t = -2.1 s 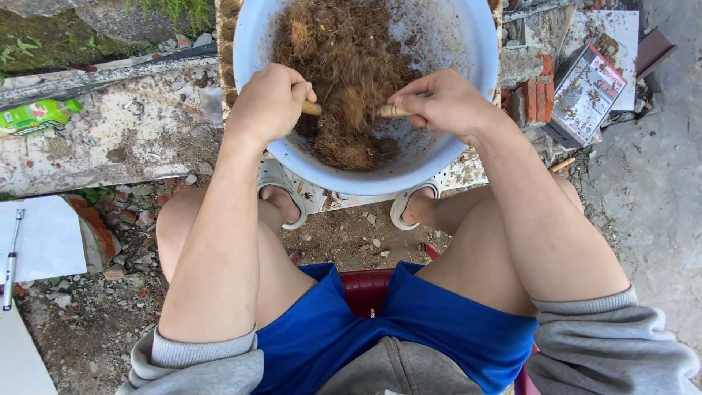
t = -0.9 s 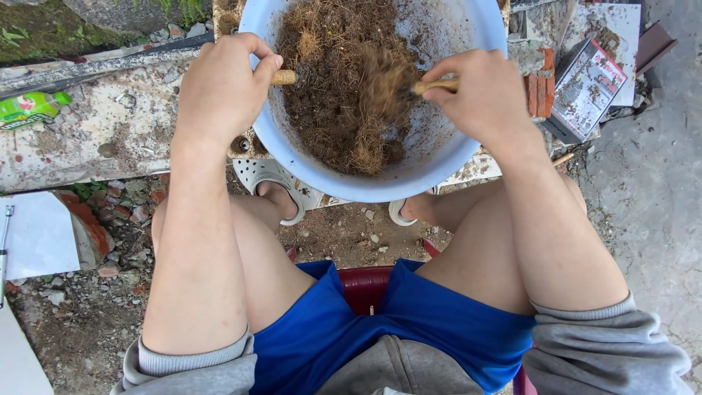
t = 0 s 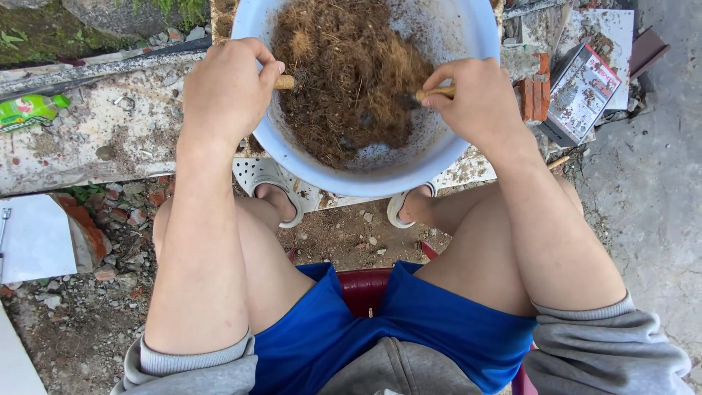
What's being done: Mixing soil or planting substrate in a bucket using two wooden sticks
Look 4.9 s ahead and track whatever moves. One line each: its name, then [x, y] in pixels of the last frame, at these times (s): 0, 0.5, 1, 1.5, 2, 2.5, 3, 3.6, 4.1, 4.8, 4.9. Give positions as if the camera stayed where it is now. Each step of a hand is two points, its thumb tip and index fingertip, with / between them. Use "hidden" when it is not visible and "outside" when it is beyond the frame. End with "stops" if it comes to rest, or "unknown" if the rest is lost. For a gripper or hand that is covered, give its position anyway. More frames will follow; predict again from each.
small wooden-handled garden tool: [284, 82] [272, 77] [296, 86] [294, 100] [277, 103] [268, 96] [273, 97] [287, 108] [298, 103] [290, 49] [281, 42]
small wooden-handled garden tool: [429, 94] [484, 25] [432, 78] [403, 102] [398, 139] [421, 91] [380, 102] [454, 107] [390, 109] [401, 47] [414, 37]
brown fibrous planting substrate: [347, 79] [351, 80] [358, 88] [354, 93] [347, 93] [351, 89] [351, 88] [360, 91] [352, 82] stops
left hand: [279, 63]/[273, 74] [264, 59]/[255, 71] [284, 63]/[279, 82] [285, 77]/[284, 102] [264, 80]/[263, 97] [254, 73]/[250, 89] [257, 76]/[256, 90] [277, 92]/[269, 114] [281, 81]/[276, 99] [265, 37]/[275, 46] [260, 25]/[265, 35]
right hand: [422, 98]/[425, 95] [475, 30]/[487, 27] [429, 70]/[439, 79] [403, 97]/[409, 103] [391, 148]/[392, 145] [416, 89]/[417, 90] [375, 104]/[375, 100] [456, 103]/[462, 107] [392, 103]/[390, 103] [411, 50]/[405, 41] [419, 39]/[417, 31]

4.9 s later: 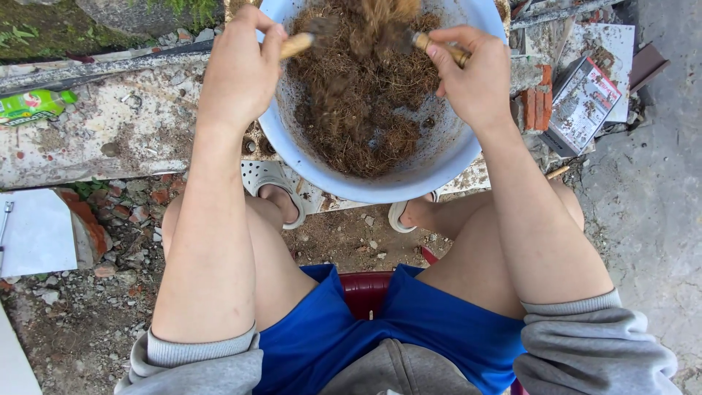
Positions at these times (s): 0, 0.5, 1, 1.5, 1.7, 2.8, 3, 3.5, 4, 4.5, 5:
small wooden-handled garden tool: [296, 44] [298, 95] [332, 115] [316, 56] [306, 31] [315, 79] [301, 79] [298, 79] [287, 75] [302, 100] [324, 100]
small wooden-handled garden tool: [426, 43] [459, 73] [413, 122] [419, 55] [440, 36] [433, 89] [430, 131] [410, 126] [458, 57] [463, 73] [417, 110]
brown fibrous planting substrate: [360, 83] [370, 91] [366, 98] [365, 86] [369, 91] [376, 93] [369, 92] [366, 84] [373, 83] stops
left hand: [277, 27]/[280, 37] [296, 94]/[283, 97] [326, 94]/[310, 115] [302, 33]/[308, 59] [290, 16]/[292, 30] [307, 61]/[311, 78] [290, 62]/[293, 79] [289, 62]/[286, 80] [279, 63]/[276, 83] [285, 94]/[294, 110] [315, 83]/[304, 110]
right hand: [431, 46]/[428, 38] [461, 70]/[463, 74] [414, 114]/[416, 120] [421, 57]/[421, 55] [436, 42]/[441, 31] [435, 93]/[434, 95] [432, 139]/[427, 137] [412, 129]/[404, 124] [458, 59]/[453, 52] [465, 70]/[464, 75] [425, 102]/[422, 110]

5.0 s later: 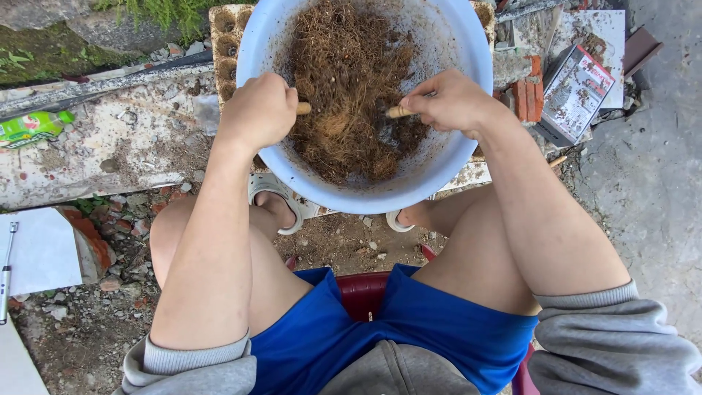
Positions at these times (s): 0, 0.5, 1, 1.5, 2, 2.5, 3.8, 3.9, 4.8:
small wooden-handled garden tool: [303, 108] [281, 81] [267, 84] [292, 116] [319, 115] [285, 71] [280, 107] [281, 108] [270, 83]
small wooden-handled garden tool: [397, 111] [381, 116] [412, 84] [443, 95] [403, 116] [379, 155] [426, 153] [410, 160] [423, 37]
left hand: [293, 91]/[283, 118] [265, 65]/[273, 87] [249, 70]/[251, 93] [273, 111]/[269, 130] [310, 99]/[295, 120] [270, 54]/[275, 61] [276, 101]/[266, 109] [272, 98]/[266, 111] [260, 70]/[247, 87]
right hand: [403, 103]/[402, 110] [391, 111]/[385, 115] [406, 80]/[412, 81] [448, 89]/[450, 91] [410, 106]/[408, 115] [375, 158]/[368, 155] [425, 149]/[431, 153] [406, 152]/[411, 169] [420, 45]/[422, 39]

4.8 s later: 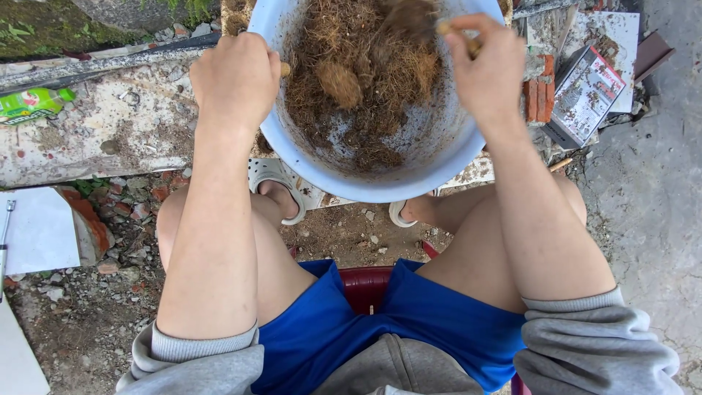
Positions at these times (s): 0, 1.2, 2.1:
small wooden-handled garden tool: [285, 69] [298, 86] [285, 44]
small wooden-handled garden tool: [445, 29] [420, 71] [452, 89]
left hand: [275, 55]/[261, 72] [286, 64]/[275, 94] [293, 33]/[284, 39]
right hand: [442, 37]/[444, 31] [433, 63]/[426, 68] [453, 92]/[449, 90]

